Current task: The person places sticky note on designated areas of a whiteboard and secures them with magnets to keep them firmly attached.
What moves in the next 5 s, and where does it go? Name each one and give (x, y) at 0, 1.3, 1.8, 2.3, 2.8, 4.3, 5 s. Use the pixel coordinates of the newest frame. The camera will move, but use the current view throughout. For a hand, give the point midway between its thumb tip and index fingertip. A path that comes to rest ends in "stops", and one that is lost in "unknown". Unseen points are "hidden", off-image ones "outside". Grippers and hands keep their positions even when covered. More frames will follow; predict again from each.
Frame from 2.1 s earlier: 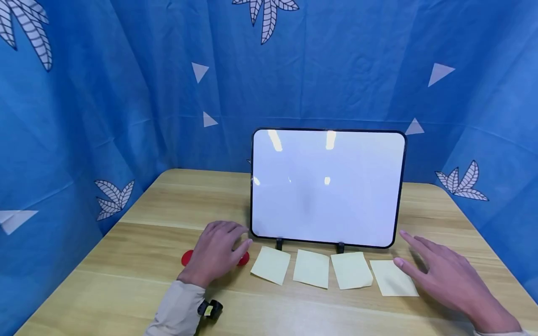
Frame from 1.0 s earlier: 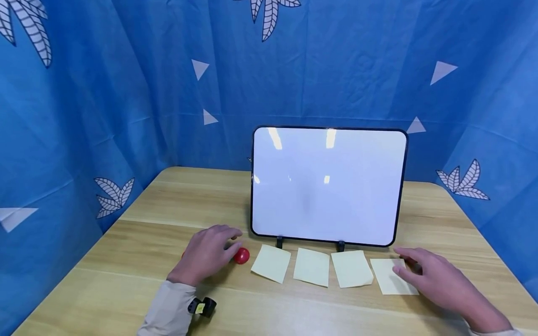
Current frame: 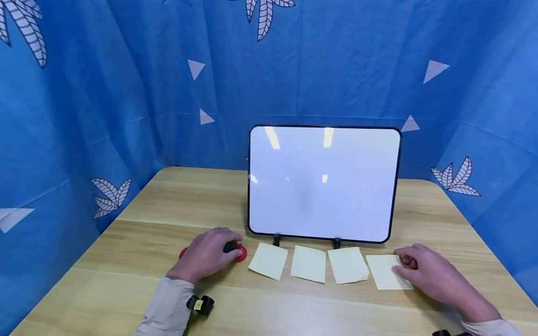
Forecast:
yellow sticky note: (389, 272) (390, 268) (389, 262) (387, 258) (386, 256) (385, 238) (383, 214)
red round magnet: (240, 254) (239, 253) (240, 250) (241, 247) (241, 244) (244, 238) (243, 238)
left hand: (239, 249) (238, 256) (238, 254) (240, 251) (242, 249) (241, 238) (241, 238)
right hand: (392, 263) (399, 263) (401, 256) (400, 250) (398, 248) (400, 228) (397, 205)

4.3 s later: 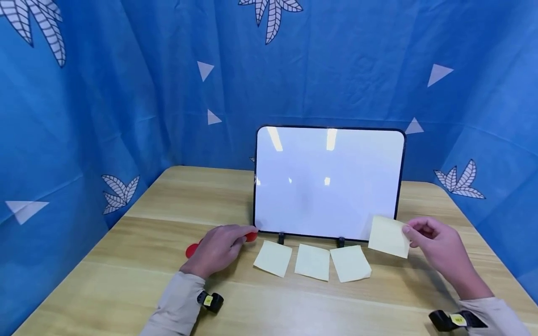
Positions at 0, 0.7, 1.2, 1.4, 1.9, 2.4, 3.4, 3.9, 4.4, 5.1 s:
yellow sticky note: (389, 237) (387, 213) (384, 204) (385, 203) (384, 195) (383, 193) stops
red round magnet: (250, 235) (249, 235) (249, 234) (249, 234) (251, 233) (254, 229) (278, 216) (294, 204) (303, 197) (317, 192)
left hand: (247, 235) (247, 235) (248, 235) (249, 234) (251, 234) (254, 232) (276, 220) (292, 206) (300, 197) (311, 191)
right hand: (404, 228) (402, 205) (398, 195) (399, 193) (399, 185) (396, 181) stops

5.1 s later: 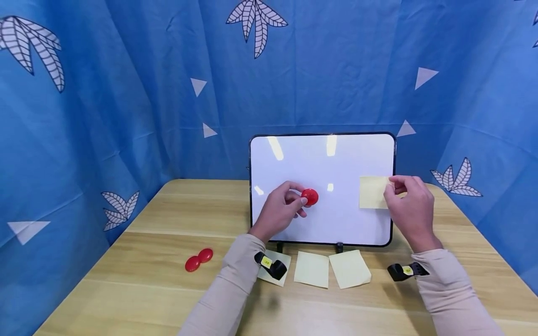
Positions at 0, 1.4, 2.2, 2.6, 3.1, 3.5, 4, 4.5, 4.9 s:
red round magnet: (309, 197) (342, 189) (354, 188) (360, 187) (374, 182) (377, 179) stops
left hand: (304, 196) (336, 192) (348, 190) (353, 188) (369, 184) (372, 182) stops

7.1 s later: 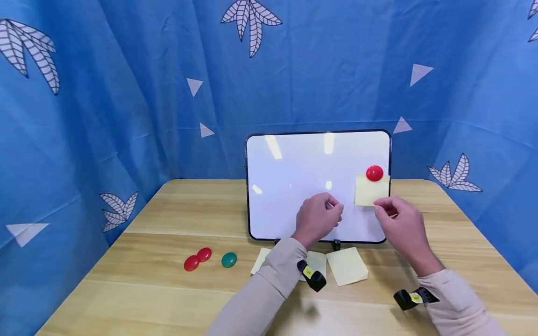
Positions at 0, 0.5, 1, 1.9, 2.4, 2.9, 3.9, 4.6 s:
left hand: (339, 209) (316, 226) (306, 236) (282, 240) (269, 240) (256, 243) (233, 242) (231, 248)
right hand: (374, 206) (354, 229) (349, 241) (348, 245) (352, 246) (353, 249) (348, 253) (347, 254)

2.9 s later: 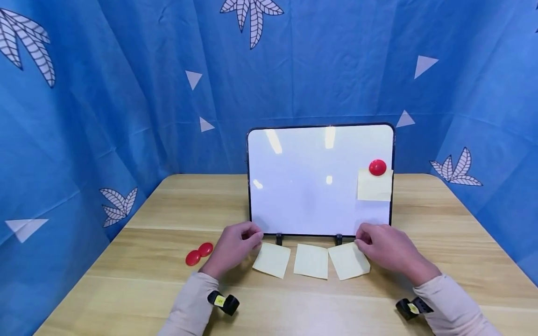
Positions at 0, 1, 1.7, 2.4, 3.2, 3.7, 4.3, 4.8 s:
yellow sticky note: (349, 260) (349, 260) (349, 260) (347, 264) (346, 262) (344, 252) (346, 243) (347, 238)
green round magnet: (231, 255) (231, 255) (231, 255) (232, 254) (234, 253) (233, 250) (234, 247) (234, 243)
left hand: (258, 238) (235, 238) (233, 243) (230, 249) (232, 256) (232, 253) (232, 249) (232, 246)
right hand: (355, 244) (350, 248) (349, 249) (349, 249) (351, 248) (351, 239) (352, 228) (351, 225)

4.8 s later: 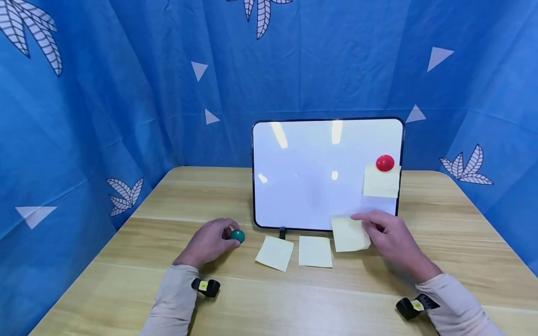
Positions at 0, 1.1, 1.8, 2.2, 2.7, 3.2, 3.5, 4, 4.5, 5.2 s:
yellow sticky note: (351, 234) (349, 232) (348, 232) (348, 232) (349, 230) (347, 228) (347, 219) (344, 214) (339, 201) (340, 189)
green round magnet: (237, 236) (237, 235) (240, 234) (240, 232) (244, 228) (247, 228) stops
left hand: (235, 239) (235, 235) (238, 235) (238, 232) (241, 229) (244, 229) stops
right hand: (356, 221) (357, 220) (357, 223) (355, 223) (357, 222) (355, 219) (356, 210) (352, 205) (350, 192) (351, 180)

